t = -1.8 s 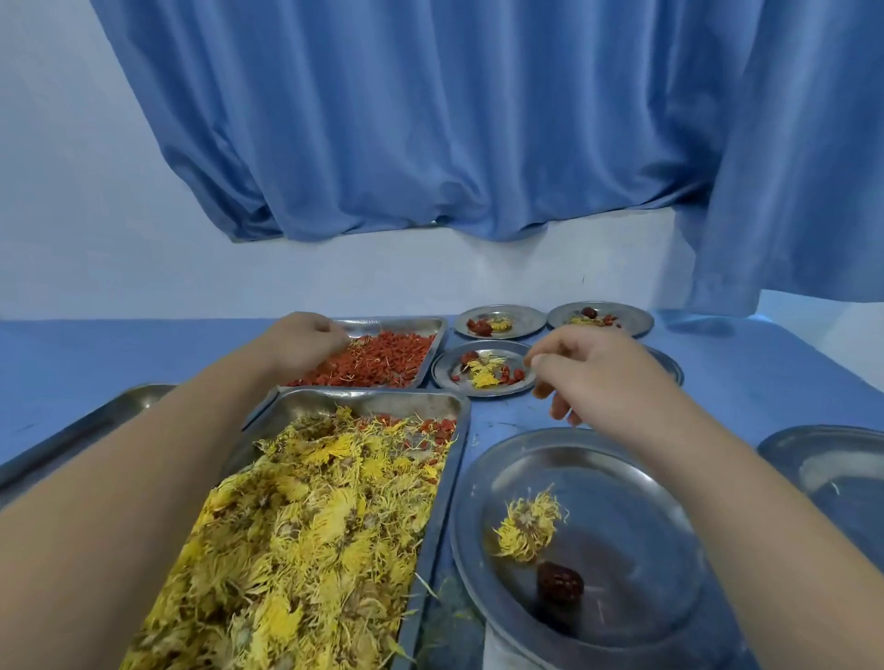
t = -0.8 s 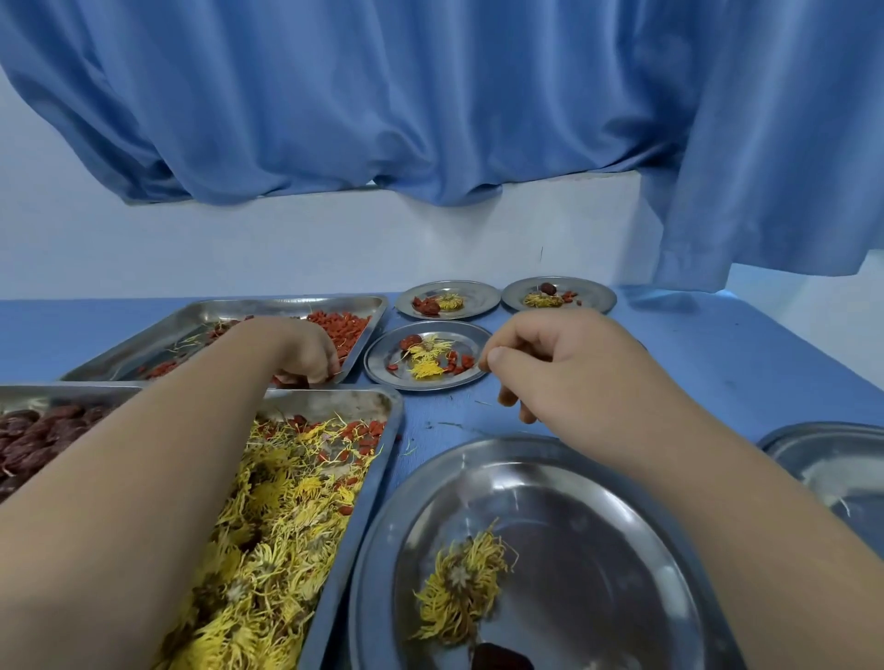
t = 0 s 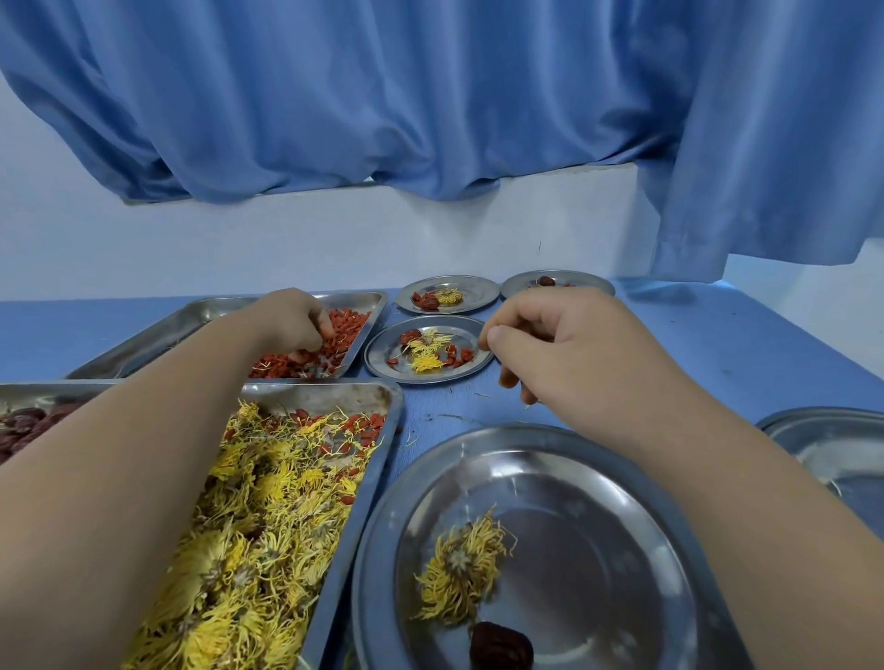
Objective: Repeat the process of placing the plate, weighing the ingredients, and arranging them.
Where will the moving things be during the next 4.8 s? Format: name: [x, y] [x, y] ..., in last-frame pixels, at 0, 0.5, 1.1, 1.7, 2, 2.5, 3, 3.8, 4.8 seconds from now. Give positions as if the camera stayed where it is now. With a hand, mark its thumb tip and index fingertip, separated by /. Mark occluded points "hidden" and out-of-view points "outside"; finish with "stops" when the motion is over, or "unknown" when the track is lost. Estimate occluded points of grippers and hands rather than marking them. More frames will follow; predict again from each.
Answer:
pinch of red goji berries: [319, 338] [320, 328] [509, 418] [537, 528] [539, 537] stops
left hand: [308, 343]/[325, 338] [313, 331]/[326, 323] [497, 437]/[541, 425] [547, 472]/[597, 472] [584, 466]/[616, 448] [586, 455]/[616, 444] [586, 439]/[595, 448] [516, 471]/[560, 457] [503, 632]/[547, 643]
right hand: [496, 329]/[485, 356] [509, 317]/[497, 344] [588, 234]/[564, 258] [749, 275]/[723, 318] [836, 522]/[832, 572] outside outside outside outside

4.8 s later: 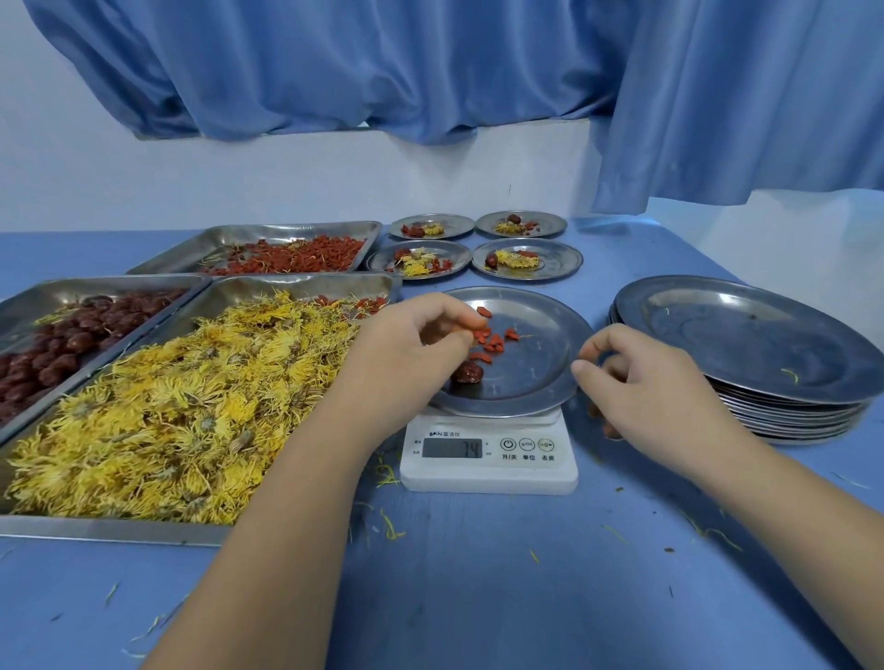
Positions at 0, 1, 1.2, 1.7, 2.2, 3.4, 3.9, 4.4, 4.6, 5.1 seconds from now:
round steel plate: [500, 349] [500, 349] [500, 349] [532, 299] [678, 214] [634, 232] [607, 221] [587, 210] [595, 213] [615, 221]
left hand: [466, 330]/[486, 323] [423, 286]/[445, 290] [398, 286]/[422, 286] [369, 231]/[416, 235] [496, 149]/[537, 157] [486, 112]/[533, 107] [492, 132]/[536, 132] [508, 107]/[548, 105] [536, 96]/[576, 97] [515, 233]/[548, 242]
right hand: [573, 362]/[580, 372] [575, 360]/[582, 369] [573, 368]/[581, 369] [621, 315]/[633, 309] [776, 232]/[796, 214] [685, 238]/[680, 228] [627, 203]/[632, 213] [600, 207]/[600, 208] [599, 177]/[584, 181] [691, 307]/[680, 278]

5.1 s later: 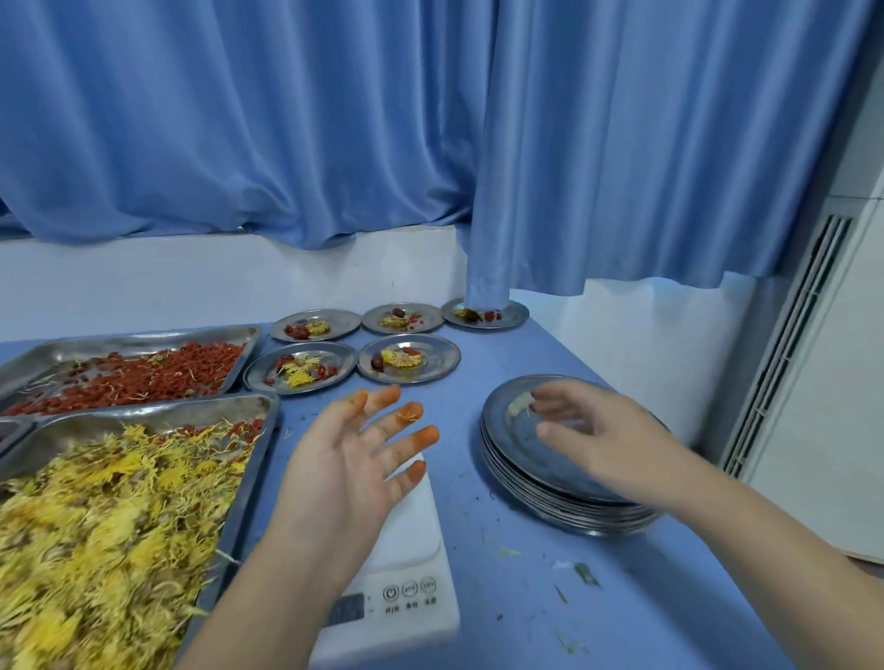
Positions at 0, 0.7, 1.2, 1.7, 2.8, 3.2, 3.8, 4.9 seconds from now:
round steel plate: [566, 435] [584, 430] [561, 427] [384, 474] [375, 492] stops
left hand: [373, 392]/[406, 392] [271, 451]/[318, 440] [248, 451]/[298, 436] [160, 466]/[203, 443] [197, 460]/[234, 444] [212, 454]/[246, 439] [235, 448]/[260, 439] [117, 509]/[185, 475]
right hand: [537, 428]/[527, 399] [588, 502]/[576, 496] [587, 464]/[575, 478] [447, 523]/[428, 535] [430, 656]/[425, 583] [416, 644]/[425, 591] [417, 614]/[442, 612] [331, 602]/[391, 626]

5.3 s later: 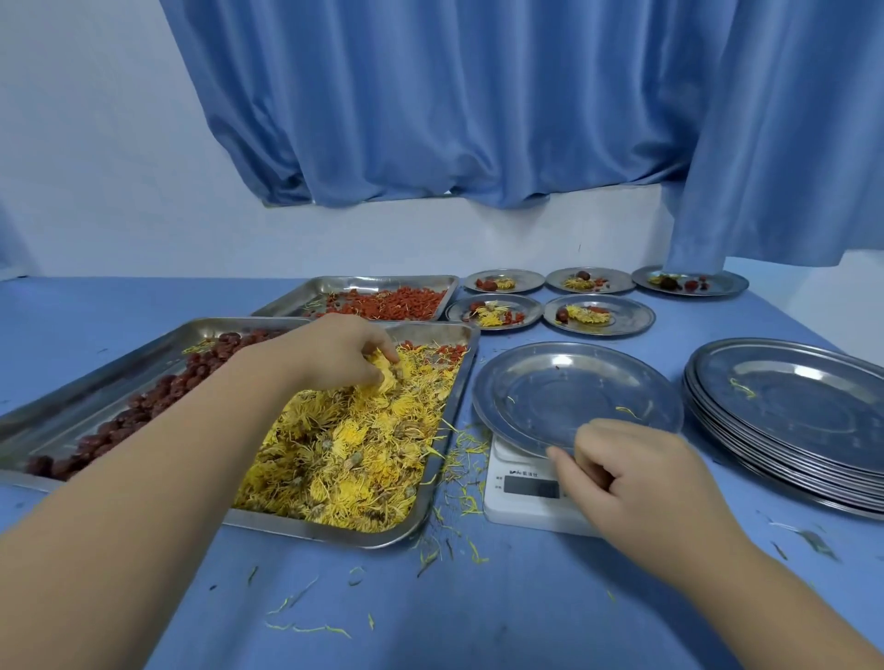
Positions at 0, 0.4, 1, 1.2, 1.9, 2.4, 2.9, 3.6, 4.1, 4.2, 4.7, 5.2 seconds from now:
yellow dried chrysanthemum: [381, 363] [383, 337] [442, 345] [516, 353] [558, 398] stops
dried red date: hidden hidden hidden hidden hidden hidden hidden [240, 358] [477, 368] [501, 376] [545, 411] [545, 411]
left hand: [385, 376]/[403, 359] [392, 329]/[398, 332] [448, 342]/[459, 325] [523, 342]/[532, 330] [551, 323]/[560, 342] [336, 308]/[349, 316] [205, 390]/[228, 379] [261, 330]/[267, 320] [485, 360]/[506, 343] [510, 374]/[533, 356] [540, 362]/[543, 354] [428, 296]/[434, 297]
right hand: [558, 452]/[616, 482] [559, 448]/[626, 475] [574, 428]/[643, 461] [628, 395]/[690, 437] [615, 403]/[680, 444] [423, 413]/[426, 411] [424, 426]/[424, 423] [458, 402]/[453, 415] [652, 326]/[617, 347] [672, 324]/[630, 347] [635, 323]/[598, 359] [589, 271]/[569, 281]

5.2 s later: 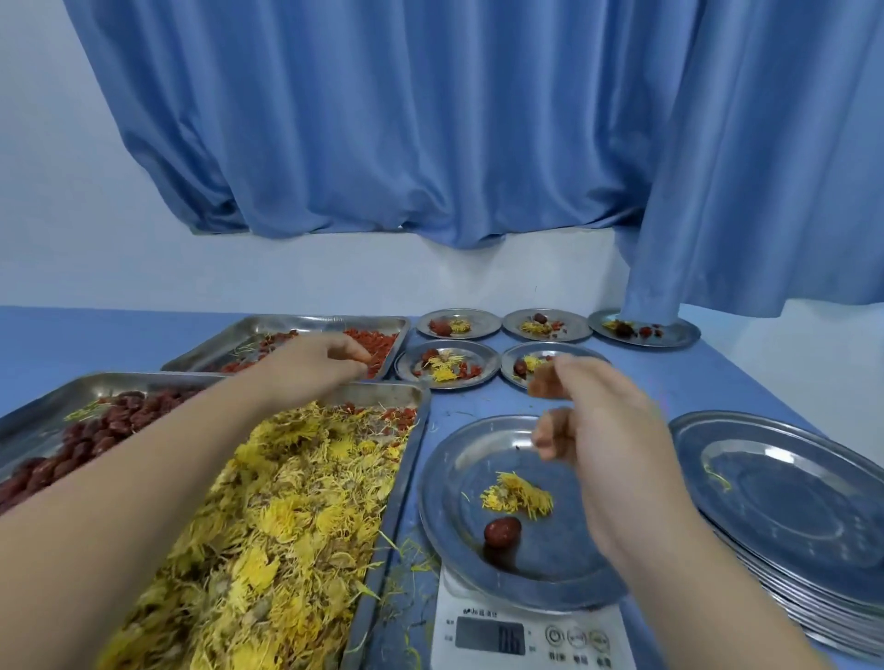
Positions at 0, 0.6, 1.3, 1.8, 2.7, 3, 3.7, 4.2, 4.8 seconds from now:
pinch of red goji berries: hidden hidden hidden hidden hidden hidden [370, 358] [364, 358] [495, 379]
left hand: [369, 364]/[376, 365] [326, 354]/[332, 351] [388, 346]/[373, 369] [361, 372]/[375, 376] [354, 370]/[372, 379] [360, 370]/[361, 375] [355, 358]/[367, 361] [355, 364]/[363, 361] [485, 379]/[495, 367]
right hand: [553, 361]/[531, 376] [507, 354]/[500, 363] [505, 369]/[499, 383] [515, 365]/[507, 380] [523, 355]/[518, 374] [517, 359]/[514, 377] [520, 353]/[515, 372] [520, 350]/[514, 371] [576, 304]/[564, 316]

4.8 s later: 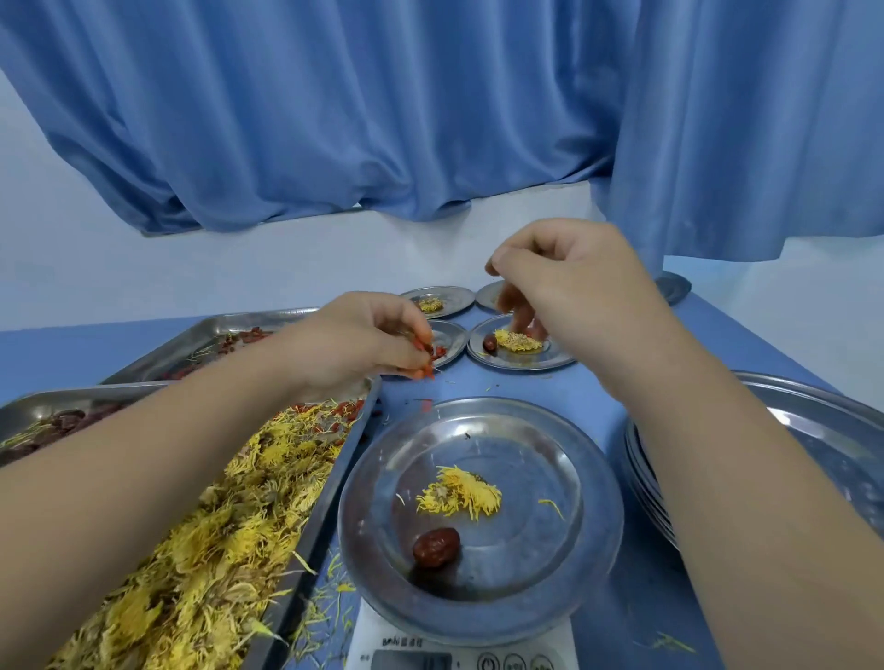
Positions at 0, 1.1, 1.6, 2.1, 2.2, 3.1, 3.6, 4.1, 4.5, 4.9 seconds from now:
round steel plate: [481, 514] [481, 514] [481, 514] [481, 514] [481, 514] [481, 514] [481, 514] [481, 514] [487, 494] [534, 408]
pinch of red goji berries: [421, 362] [480, 465] [486, 474] [487, 469] [488, 469] [500, 477] stops
left hand: [419, 362]/[426, 348] [475, 420]/[499, 411] [506, 393]/[508, 417] [464, 426]/[500, 405] [462, 427]/[499, 406] [496, 430]/[497, 414] [432, 402]/[454, 405] [307, 427]/[334, 417] [283, 429]/[320, 419] [260, 433]/[321, 405]
right hand: [502, 260]/[487, 276] [528, 328]/[544, 352] [598, 524]/[621, 551] [587, 557]/[606, 588] [589, 558]/[608, 589] [603, 543]/[611, 573] [589, 553]/[591, 577] [587, 541]/[622, 564] [602, 535]/[630, 541] [663, 423]/[706, 421]

